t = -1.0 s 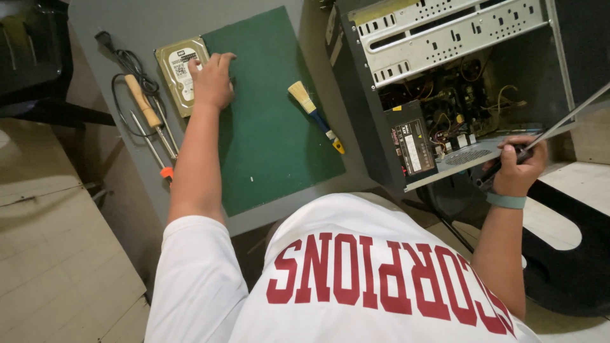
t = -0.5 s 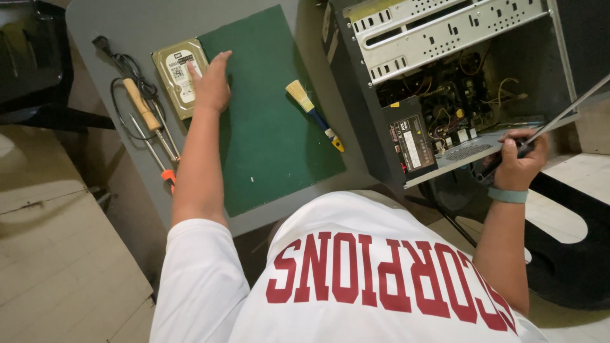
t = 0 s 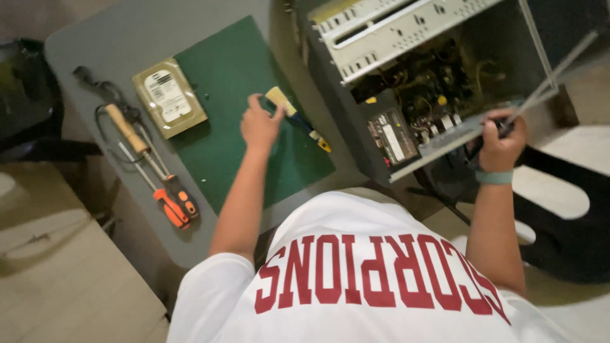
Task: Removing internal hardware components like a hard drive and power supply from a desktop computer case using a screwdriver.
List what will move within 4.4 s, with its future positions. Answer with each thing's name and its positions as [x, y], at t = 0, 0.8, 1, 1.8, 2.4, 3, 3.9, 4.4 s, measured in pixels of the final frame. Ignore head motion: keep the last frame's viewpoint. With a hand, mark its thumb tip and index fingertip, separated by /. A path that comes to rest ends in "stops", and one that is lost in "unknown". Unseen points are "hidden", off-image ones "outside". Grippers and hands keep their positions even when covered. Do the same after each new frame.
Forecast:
long screwdriver with black handle: [526, 105] [504, 97] [502, 89] [514, 30] [528, 34] stops
black power supply unit: [389, 133] [389, 133] [389, 133] [389, 133] [389, 133] [383, 131] [380, 111] [407, 99]
left hand: [284, 105]/[261, 98] [392, 92]/[390, 84] [395, 95]/[361, 111] [376, 80]/[356, 78] [385, 158]/[384, 157] [383, 151]/[374, 148] [394, 153]/[392, 181] [393, 159]/[397, 176]
right hand: [490, 119]/[491, 119] [480, 117]/[480, 112] [478, 122]/[477, 116] [493, 62]/[510, 41] [444, 76]/[439, 52] [350, 129]/[348, 81] [349, 110]/[358, 73] [409, 69]/[416, 41]

